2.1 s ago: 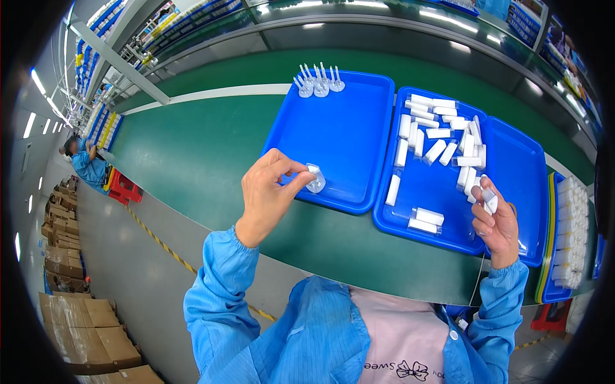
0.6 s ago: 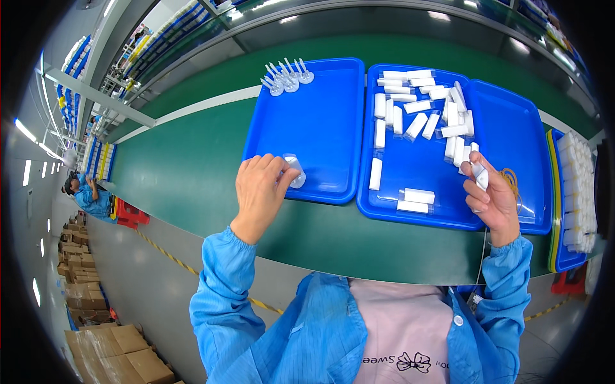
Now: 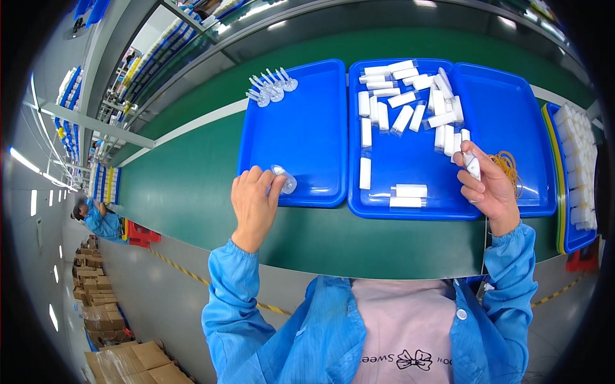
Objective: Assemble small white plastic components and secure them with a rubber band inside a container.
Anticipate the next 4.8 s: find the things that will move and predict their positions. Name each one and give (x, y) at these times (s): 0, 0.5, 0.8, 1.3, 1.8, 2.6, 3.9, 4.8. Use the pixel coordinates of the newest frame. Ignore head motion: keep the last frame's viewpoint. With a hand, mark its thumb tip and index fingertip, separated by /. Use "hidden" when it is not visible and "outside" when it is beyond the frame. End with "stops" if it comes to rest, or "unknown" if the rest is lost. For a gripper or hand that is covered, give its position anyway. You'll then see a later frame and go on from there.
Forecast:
clear pronged plastic base: (286, 183) (288, 186) (290, 180) (292, 168) (373, 222) (395, 243) (405, 242) (427, 234)
white plastic component: (472, 166) (467, 167) (468, 168) (455, 165) (447, 165) (444, 185) (423, 217) (430, 208)
white plastic component: hidden hidden hidden (477, 182) (492, 157) hidden (482, 151) (462, 179)
left hand: (282, 177)/(273, 182) (276, 192)/(272, 185) (281, 197)/(269, 172) (299, 180)/(295, 164) (395, 234)/(366, 200) (394, 241)/(388, 233) (399, 242)/(407, 231) (408, 248)/(435, 239)
right hand: (475, 148)/(464, 146) (473, 148)/(462, 147) (476, 148)/(462, 146) (477, 153)/(462, 155) (476, 150)/(464, 144) (460, 163)/(450, 161) (493, 124)/(470, 99) (464, 154)/(440, 142)

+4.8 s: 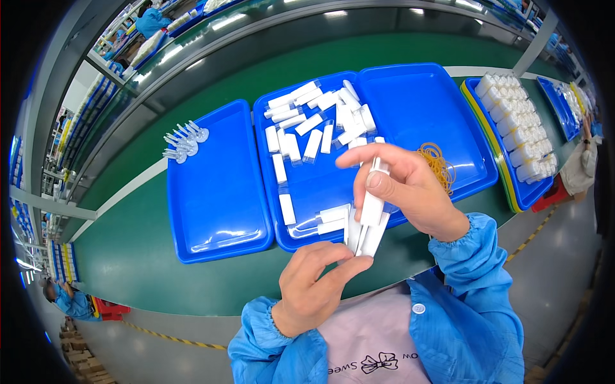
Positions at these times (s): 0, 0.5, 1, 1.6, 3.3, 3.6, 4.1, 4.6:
clear pronged plastic base: (357, 255) (331, 262) (246, 247) (270, 256) (332, 267) (318, 269) (316, 263) (330, 240)
white plastic component: (374, 199) (343, 243) (243, 218) (273, 230) hidden hidden hidden hidden
white plastic component: (280, 168) (280, 168) (280, 168) (300, 158) (317, 249) hidden hidden hidden
yellow rubber band: hidden hidden hidden hidden hidden hidden (440, 135) (349, 216)
left hand: (344, 272)/(366, 259) (329, 261)/(325, 249) (244, 248)/(236, 243) (267, 259)/(262, 251) (335, 275)/(292, 219) (310, 259)/(331, 231) (322, 253)/(317, 234) (366, 233)/(335, 189)
right hand: (369, 174)/(343, 167) (342, 221)/(341, 224) (294, 193)/(285, 184) (303, 170)/(293, 152) (322, 255)/(304, 232) (439, 122)/(437, 115) (447, 135)/(450, 133) (363, 218)/(368, 211)

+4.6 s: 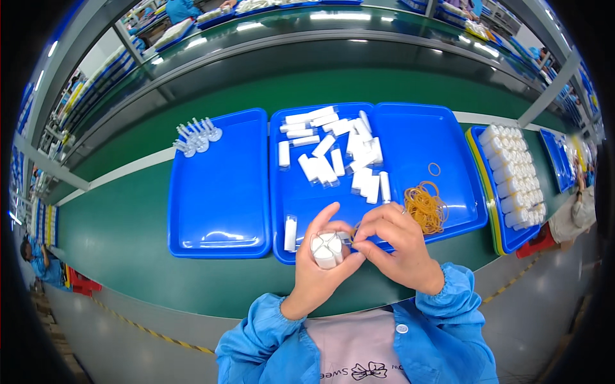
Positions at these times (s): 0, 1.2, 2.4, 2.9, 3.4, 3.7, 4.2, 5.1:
clear pronged plastic base: (328, 257) (317, 257) (297, 265) (337, 262) (345, 259) (339, 259) (325, 262) (357, 301)
yellow rubber band: (350, 237) (363, 233) (351, 265) (347, 262) (344, 260) (342, 258) hidden hidden
left hand: (362, 255)/(340, 211) (319, 233)/(333, 198) (330, 276)/(316, 262) (335, 256)/(323, 217) (357, 281)/(331, 223) (349, 275)/(337, 220) (348, 268)/(334, 222) (210, 185)/(227, 186)
right hand: (362, 241)/(368, 235) (401, 207)/(391, 213) (419, 262)/(415, 272) (350, 268)/(344, 237) (347, 269)/(345, 245) (339, 273)/(334, 238) (332, 281)/(327, 252) (363, 310)/(351, 294)

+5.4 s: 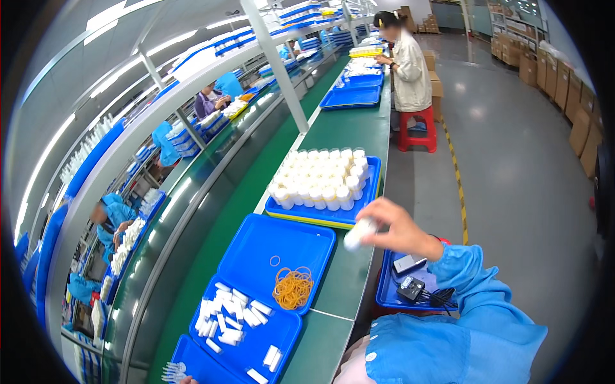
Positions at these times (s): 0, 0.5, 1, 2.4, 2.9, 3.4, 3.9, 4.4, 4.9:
clear pronged plastic base: (356, 239) (374, 156) (372, 161) hidden hidden hidden hidden hidden hidden
clear pronged plastic base: hidden hidden hidden outside outside outside (278, 381) (283, 380) outside
white plastic component: hidden hidden hidden (233, 336) (233, 336) (253, 342) (267, 341) (279, 365) outside
white plastic component: (270, 355) (270, 355) (270, 355) (270, 355) (270, 355) (270, 355) (270, 355) (270, 355) (256, 353)
left hand: (193, 382)/(189, 378) (191, 377)/(184, 376) (182, 376)/(171, 376) outside outside outside (285, 382)/(280, 377) (291, 380)/(280, 377) outside
right hand: (363, 241)/(359, 221) (374, 155)/(374, 141) (370, 159)/(369, 146) (264, 348)/(259, 351) (245, 339)/(227, 331) (252, 346)/(250, 343) (264, 343)/(265, 343) (278, 368)/(275, 368) (276, 353)/(263, 359)

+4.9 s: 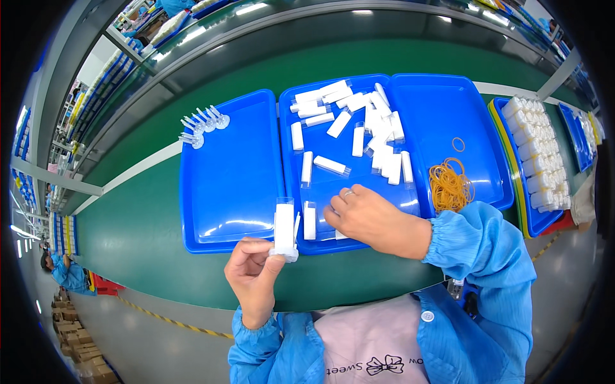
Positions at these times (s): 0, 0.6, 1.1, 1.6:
clear pronged plastic base: (284, 253) (320, 264) (321, 268) (315, 266)
white plastic component: (283, 226) (332, 240) (335, 244) (336, 255)
white plastic component: (348, 207) (339, 188) (340, 201) (327, 242)
left hand: (283, 255)/(273, 248) (314, 264)/(316, 257) (317, 268)/(319, 261) (315, 262)/(304, 248)
right hand: (355, 220)/(334, 211) (344, 177)/(336, 159) (343, 191)/(339, 178) (331, 238)/(326, 218)

